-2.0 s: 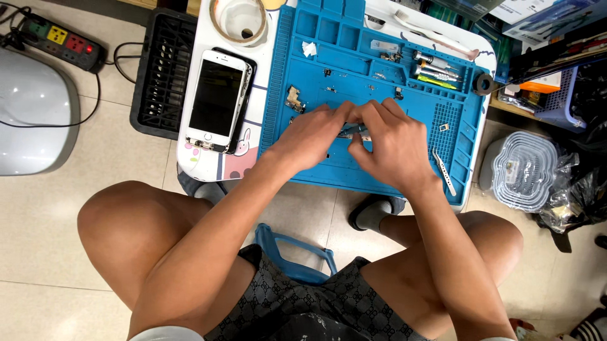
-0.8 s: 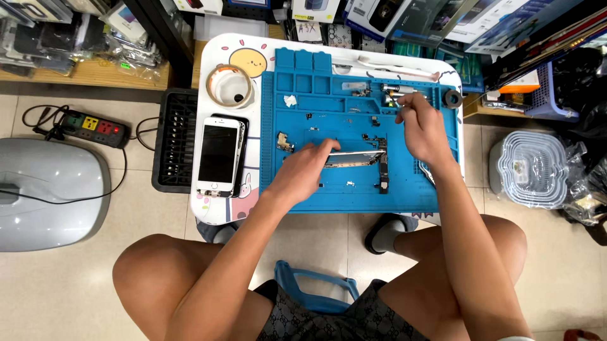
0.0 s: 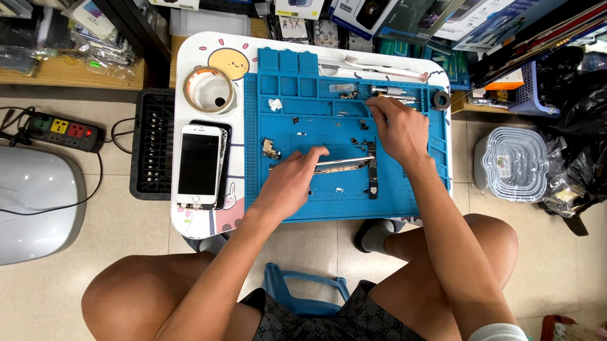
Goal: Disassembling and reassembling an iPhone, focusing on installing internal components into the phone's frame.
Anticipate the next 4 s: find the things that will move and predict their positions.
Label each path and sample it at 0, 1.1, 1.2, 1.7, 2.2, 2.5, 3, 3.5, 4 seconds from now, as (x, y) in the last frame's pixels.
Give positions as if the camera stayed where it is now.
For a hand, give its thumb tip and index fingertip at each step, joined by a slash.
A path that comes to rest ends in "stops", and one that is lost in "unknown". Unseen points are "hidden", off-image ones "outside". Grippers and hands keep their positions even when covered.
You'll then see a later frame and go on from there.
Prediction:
teal precision screwdriver: hidden hidden hidden (401, 108) (365, 202) (396, 169) (360, 201) (349, 179) (332, 170)
right hand: (373, 105)/(369, 102) (368, 111)/(363, 108) (368, 113)/(363, 109) (393, 109)/(391, 92) (356, 204)/(336, 200) (399, 175)/(382, 170) (347, 205)/(339, 201) (336, 185)/(335, 178) (321, 171)/(322, 167)

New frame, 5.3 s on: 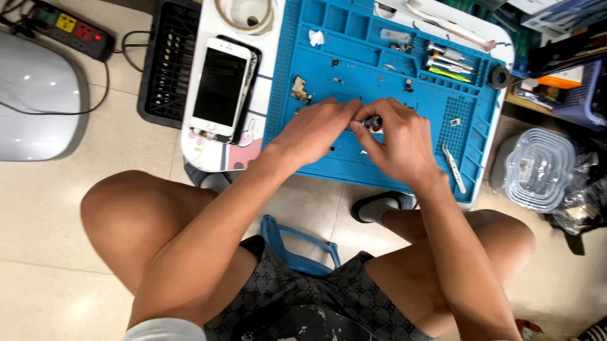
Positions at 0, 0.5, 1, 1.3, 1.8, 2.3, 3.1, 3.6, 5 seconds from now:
teal precision screwdriver: (370, 122) (368, 121) (370, 120) (368, 121) (363, 118) (359, 115) (353, 120) (359, 119) (363, 115)
right hand: (354, 122)/(361, 120) (354, 120)/(359, 118) (356, 119)/(359, 117) (355, 121)/(360, 118) (354, 108)/(355, 112) (353, 114)/(356, 109) (355, 123)/(355, 113) (355, 119)/(354, 113) (360, 115)/(358, 108)

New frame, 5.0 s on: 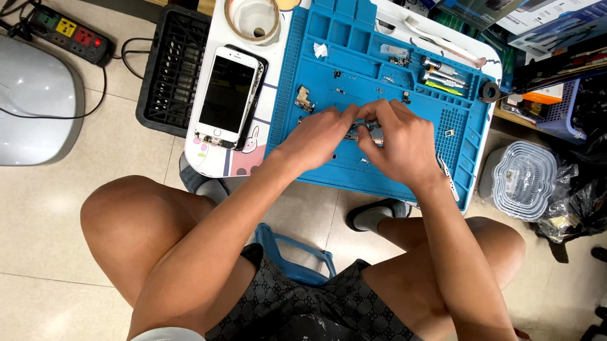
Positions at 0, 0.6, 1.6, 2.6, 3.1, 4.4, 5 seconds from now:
rose-gold iPhone frame: (358, 134) (361, 134) (359, 136) (356, 132) (373, 133) (377, 133) (378, 134)
teal precision screwdriver: (367, 124) (368, 124) (363, 125) (369, 123) (408, 115) hidden hidden
right hand: (364, 123)/(363, 116) (364, 122)/(363, 119) (361, 125)/(362, 119) (365, 123)/(368, 115) (406, 109)/(412, 108) (433, 85)/(426, 73) (422, 80)/(415, 74)

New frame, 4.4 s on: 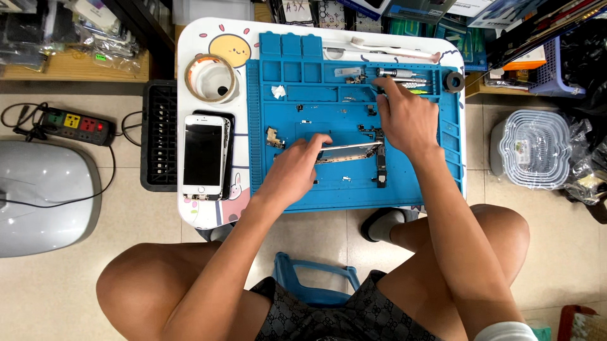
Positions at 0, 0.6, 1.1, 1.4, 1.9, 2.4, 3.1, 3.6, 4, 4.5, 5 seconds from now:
rose-gold iPhone frame: (346, 152) (347, 153) (349, 152) (347, 152) (349, 153) (347, 155) (357, 160) (370, 152) (341, 129) (336, 131) (337, 137)
teal precision screwdriver: hidden hidden hidden hidden hidden (401, 97) (410, 166) (428, 173) (468, 119) (471, 103) (464, 113)
left hand: (307, 165)/(328, 139) (308, 165)/(328, 139) (308, 165)/(329, 140) (308, 164)/(329, 139) (306, 166)/(328, 142) (307, 165)/(328, 139) (320, 165)/(341, 136) (351, 163)/(350, 131) (317, 138)/(316, 126) (315, 132)/(312, 115) (322, 143)/(316, 119)
right hand: (387, 95)/(378, 86) (375, 94)/(368, 90) (373, 91)/(372, 91) (372, 90)/(375, 90) (374, 92)/(374, 91) (391, 91)/(391, 89) (388, 159)/(386, 155) (402, 159)/(395, 160) (462, 132)/(460, 122) (464, 110)/(471, 97) (457, 118)/(465, 108)

